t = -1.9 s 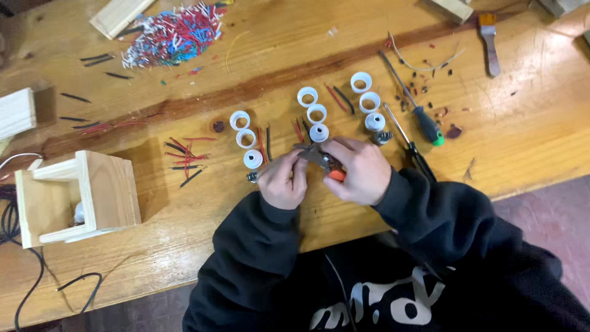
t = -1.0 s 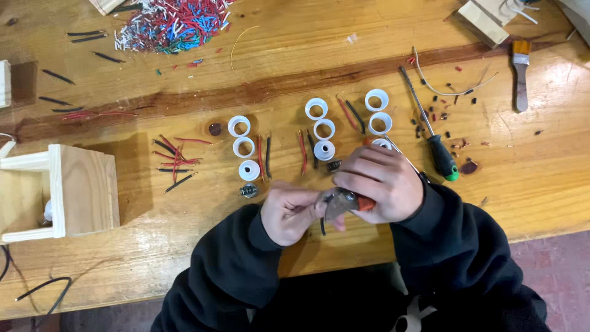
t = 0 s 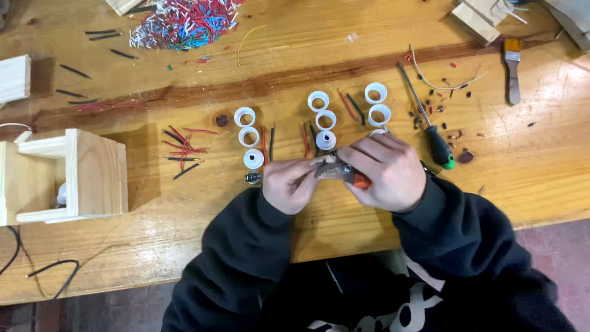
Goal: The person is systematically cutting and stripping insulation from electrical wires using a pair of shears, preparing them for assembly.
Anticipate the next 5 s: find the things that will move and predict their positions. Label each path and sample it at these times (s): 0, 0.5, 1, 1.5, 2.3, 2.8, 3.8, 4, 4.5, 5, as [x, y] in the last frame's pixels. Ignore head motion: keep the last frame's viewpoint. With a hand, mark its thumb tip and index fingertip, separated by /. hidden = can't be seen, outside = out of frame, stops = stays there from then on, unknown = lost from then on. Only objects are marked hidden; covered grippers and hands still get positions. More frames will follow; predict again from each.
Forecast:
orange-handled pruning shears: [348, 172] [366, 175] [362, 177] [362, 177] [369, 181] [362, 174] [363, 188] stops
short black wire: [319, 169] [336, 184] [335, 185] [332, 180] [339, 184] [335, 169] [341, 178] [342, 185] stops
left hand: [322, 168]/[327, 168] [342, 183]/[351, 188] [336, 181]/[339, 179] [334, 175]/[338, 175] [339, 184]/[348, 181] [340, 175]/[340, 165] [336, 179]/[345, 175] [338, 189]/[351, 186] stops
right hand: [344, 171]/[338, 160] [359, 172]/[349, 164] [355, 171]/[348, 164] [364, 164]/[357, 161] [360, 167]/[354, 166] [355, 167]/[354, 162] [355, 184]/[347, 175] [353, 189]/[350, 179] [352, 187]/[351, 177] [350, 180]/[353, 177]

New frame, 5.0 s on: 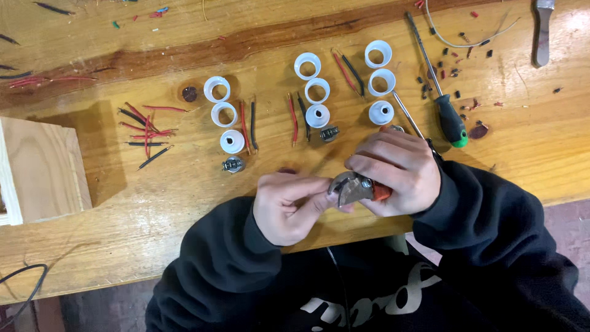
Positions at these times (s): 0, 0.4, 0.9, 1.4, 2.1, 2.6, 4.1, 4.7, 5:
orange-handled pruning shears: [367, 188] [369, 187] [369, 191] [368, 186] [367, 201] [362, 175] [366, 178] [398, 164] [371, 172]
short black wire: [336, 192] [336, 189] [335, 194] [332, 199] [330, 219] [327, 176] [326, 185] [329, 183] [316, 175]
left hand: [337, 191]/[347, 193] [339, 197]/[345, 196] [332, 194]/[344, 195] [333, 195]/[342, 190] [342, 217]/[349, 223] [330, 181]/[332, 175] [328, 193]/[337, 174] [331, 188]/[337, 155] [324, 183]/[326, 163]
right hand: [348, 178]/[351, 172] [352, 188]/[349, 172] [351, 181]/[351, 176] [349, 184]/[350, 173] [348, 192]/[348, 186] [351, 164]/[350, 161] [354, 177]/[349, 161] [378, 155]/[368, 145] [366, 165]/[352, 155]

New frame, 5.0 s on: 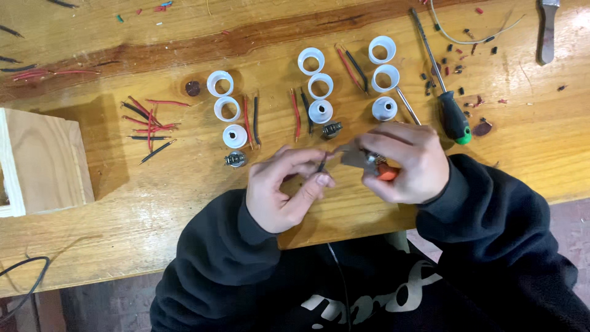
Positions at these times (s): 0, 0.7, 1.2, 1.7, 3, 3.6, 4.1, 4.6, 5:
right hand: [370, 159]/[356, 148] [362, 157]/[357, 147] stops

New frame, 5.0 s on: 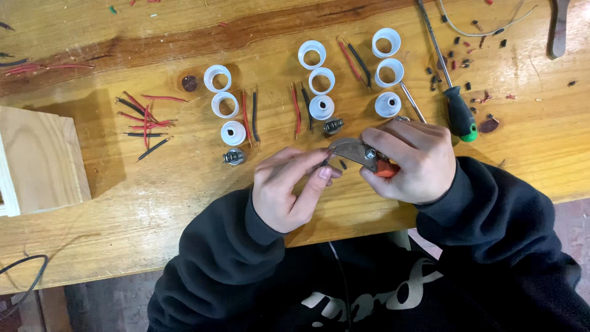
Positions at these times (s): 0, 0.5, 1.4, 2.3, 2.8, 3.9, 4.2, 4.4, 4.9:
orange-handled pruning shears: [372, 159] [373, 160] [456, 152] [446, 145] [520, 132] [515, 113] stops
short black wire: [322, 165] [323, 164] [317, 169] [342, 163] [417, 169] [347, 162] [324, 164] [331, 157] [331, 159]
left hand: [327, 167]/[335, 152] [325, 167]/[335, 152] [317, 154]/[330, 142] [345, 165]/[357, 161] [419, 176]/[424, 168] [354, 158]/[358, 154] [343, 158]/[344, 156] stops
right hand: [361, 155]/[360, 143] [360, 158]/[361, 145] [405, 160]/[408, 150] [443, 172]/[419, 122] [501, 145]/[539, 118] [387, 158]/[373, 153] [365, 152]/[360, 155] [362, 146]/[358, 154] [361, 148]/[359, 154]

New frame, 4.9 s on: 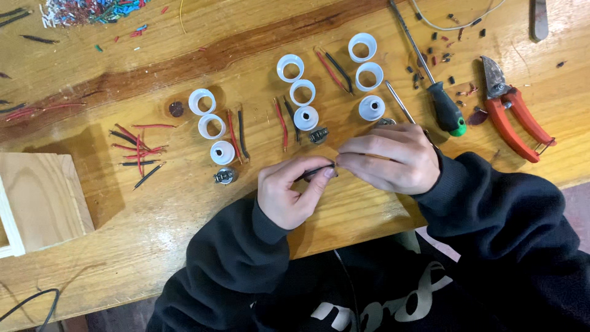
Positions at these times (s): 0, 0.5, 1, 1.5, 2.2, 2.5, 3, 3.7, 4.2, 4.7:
short black wire: [316, 171] [329, 166] [329, 165] [326, 167] [324, 160] [322, 161] [325, 166] stops
left hand: [330, 167]/[333, 165] [324, 166]/[332, 164] [325, 166]/[334, 162] [327, 167]/[331, 166] [321, 157]/[327, 151] [315, 160]/[323, 154] [318, 163]/[323, 164] [320, 164]/[329, 164] [322, 165]/[327, 160] [314, 160]/[326, 157]

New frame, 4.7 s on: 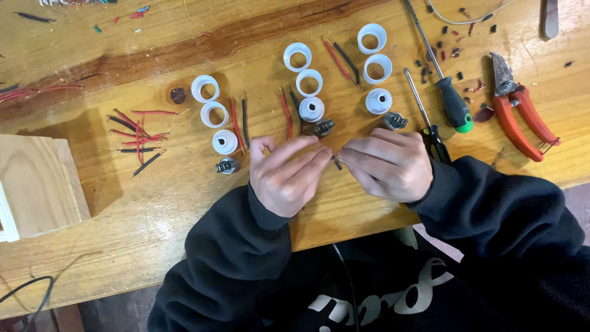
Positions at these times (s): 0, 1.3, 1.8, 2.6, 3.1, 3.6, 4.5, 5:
short black wire: [331, 158] [333, 159] [333, 162] [329, 158] [334, 162] [319, 156] [324, 154] [330, 161]
left hand: [321, 152]/[333, 149] [332, 161]/[337, 152] [328, 159]/[338, 158] [326, 152]/[335, 149] [331, 158]/[337, 163] [322, 157]/[326, 150] [320, 156]/[322, 148] [334, 165]/[329, 160]
right hand: [347, 154]/[343, 158] [349, 152]/[347, 162] [347, 156]/[343, 164] [348, 149]/[343, 148] [345, 155]/[342, 160] [351, 146]/[345, 149] stops

